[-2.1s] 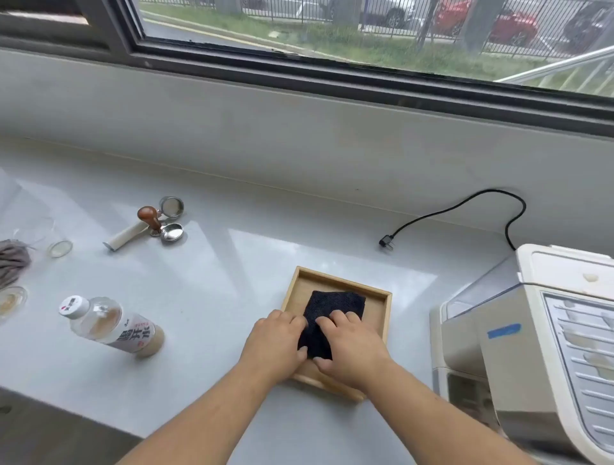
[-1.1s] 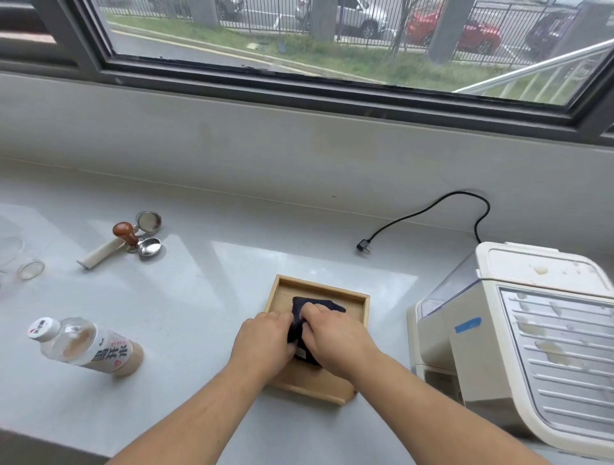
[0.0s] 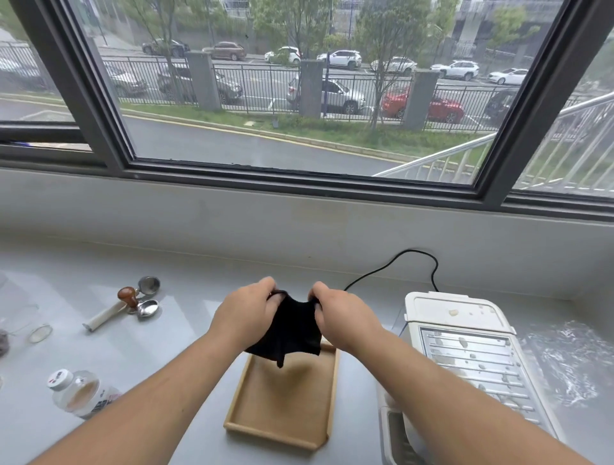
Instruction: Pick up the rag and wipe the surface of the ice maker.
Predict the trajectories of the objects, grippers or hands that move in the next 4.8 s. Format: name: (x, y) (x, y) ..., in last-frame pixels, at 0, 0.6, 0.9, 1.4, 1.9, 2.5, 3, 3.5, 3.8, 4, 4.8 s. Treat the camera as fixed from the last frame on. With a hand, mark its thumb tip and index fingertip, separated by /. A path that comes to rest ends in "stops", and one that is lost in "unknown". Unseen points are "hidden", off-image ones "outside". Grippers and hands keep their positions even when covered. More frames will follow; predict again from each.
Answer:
dark navy rag: (288, 328) (325, 299) (363, 290) (433, 277) (462, 313) (439, 294) (439, 309) (443, 352) (466, 384) (480, 391) (498, 341)
left hand: (276, 290)/(273, 299) (323, 250)/(322, 257) (355, 262)/(350, 247) (429, 303)/(424, 271) (439, 316)/(440, 310) (450, 290)/(433, 279) (451, 272)/(444, 288) (450, 288)/(436, 291) (470, 303)/(445, 291) (468, 311)/(443, 291) (456, 319)/(442, 295)
right hand: (323, 301)/(316, 299) (324, 297)/(329, 288) (368, 277)/(370, 268) (470, 279)/(440, 260) (495, 314)/(480, 307) (442, 301)/(446, 299) (435, 313)/(430, 304) (444, 372)/(444, 364) (470, 412)/(487, 410) (485, 426)/(501, 424) (500, 363)/(507, 359)

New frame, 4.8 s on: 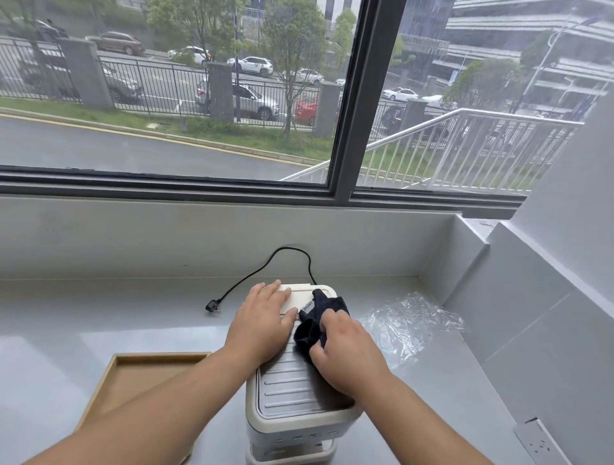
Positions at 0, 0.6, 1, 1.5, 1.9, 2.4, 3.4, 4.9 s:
dark navy rag: (318, 320) (302, 296) (276, 289) (262, 320) (249, 362) (244, 364) (244, 332) (243, 331)
left hand: (292, 307)/(286, 287) (285, 306)/(288, 297) (263, 307)/(280, 297) (261, 281)/(263, 280) (278, 302)/(279, 299) (264, 312)/(270, 310) (256, 330)/(251, 312) (243, 330)/(244, 324)
right hand: (318, 340)/(324, 335) (307, 308)/(307, 298) (273, 307)/(280, 303) (247, 345)/(255, 335) (244, 378)/(254, 369) (234, 380)/(246, 374) (251, 320)/(247, 330) (268, 331)/(279, 315)

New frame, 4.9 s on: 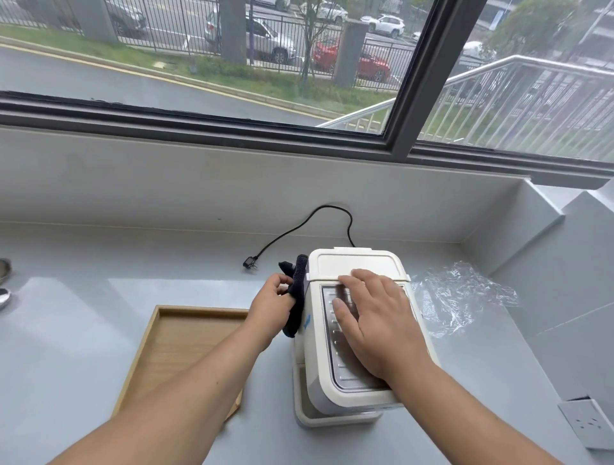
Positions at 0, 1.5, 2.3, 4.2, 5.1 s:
dark navy rag: (296, 293) (293, 351) (342, 444) (391, 382) (384, 359)
left hand: (295, 292)/(296, 286) (291, 363)/(288, 357) (333, 433)/(323, 431) (469, 319)/(454, 294) (415, 311)/(383, 273)
right hand: (339, 300)/(343, 281) (342, 307)/(341, 277) (360, 312)/(357, 288) (402, 373)/(396, 358) (384, 335)/(384, 331)

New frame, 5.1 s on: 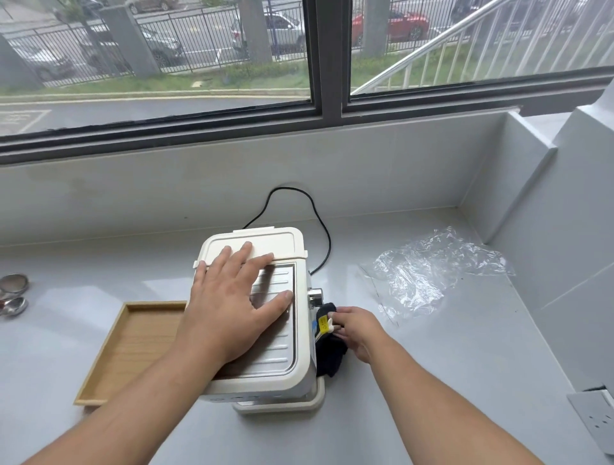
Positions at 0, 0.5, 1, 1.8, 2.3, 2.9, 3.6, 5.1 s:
dark navy rag: (329, 345) (327, 328) (321, 283) (281, 253) (255, 269) (232, 319) (214, 349) (246, 311)
left hand: (286, 292)/(269, 252) (287, 291)/(269, 249) (288, 290)/(269, 250) (285, 288)/(263, 246) (269, 283)/(255, 257) (211, 280)/(213, 281) (208, 332)/(196, 313) (305, 282)/(306, 231)
right hand: (329, 319)/(331, 315) (320, 293)/(316, 288) (313, 256)/(311, 252) (261, 244)/(251, 239) (245, 251)/(234, 248) (211, 273)/(198, 274) (211, 301)/(200, 277) (315, 274)/(340, 237)

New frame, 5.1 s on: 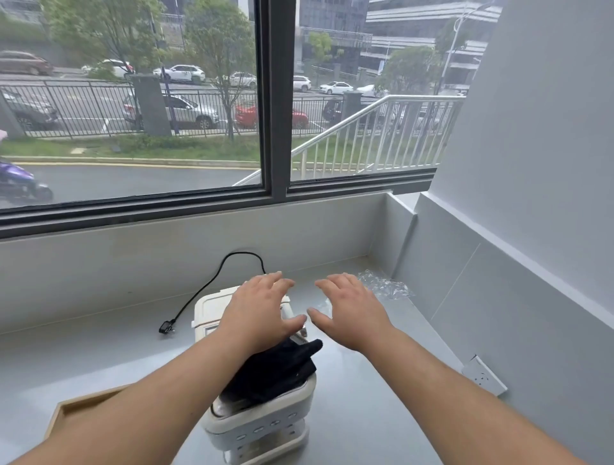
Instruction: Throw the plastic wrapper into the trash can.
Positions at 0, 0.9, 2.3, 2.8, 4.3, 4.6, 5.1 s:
clear plastic wrapper: (379, 287) (379, 287) (370, 309) (388, 308) (471, 405) (547, 440) outside
left hand: (305, 313)/(293, 279) (377, 308)/(364, 277) (379, 327)/(367, 295) (403, 337)/(381, 290) outside/(512, 355) outside/(556, 389) outside/(593, 426)
right hand: (310, 306)/(318, 280) (382, 313)/(387, 284) (388, 325)/(384, 324) (404, 311)/(405, 302) (470, 344)/(445, 339) (531, 384)/(502, 372) (608, 451)/(596, 442)

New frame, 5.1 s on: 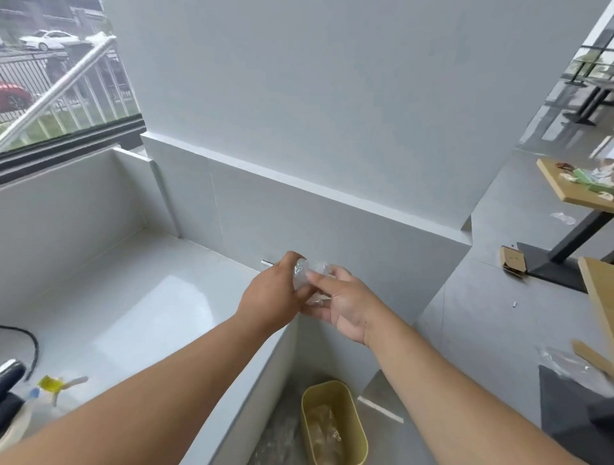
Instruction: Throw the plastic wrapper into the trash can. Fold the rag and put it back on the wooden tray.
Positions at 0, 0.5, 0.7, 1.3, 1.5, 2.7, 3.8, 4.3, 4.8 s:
clear plastic wrapper: (311, 278) (318, 305) (317, 324) (317, 371) (318, 388) (319, 403) (327, 398) (327, 398) hidden
left hand: (315, 279)/(301, 262) (310, 334)/(299, 294) (300, 343)/(289, 307) (289, 341)/(284, 317) (286, 342)/(284, 318) (290, 344)/(285, 317) (282, 340)/(270, 311) (241, 310)/(220, 280) (170, 307)/(137, 272)
right hand: (303, 274)/(306, 272) (318, 317)/(320, 299) (320, 334)/(320, 315) (321, 379)/(321, 366) (323, 395)/(321, 380) (324, 412)/(329, 390) (307, 341)/(312, 316) (260, 304)/(261, 274) (186, 299)/(184, 259)

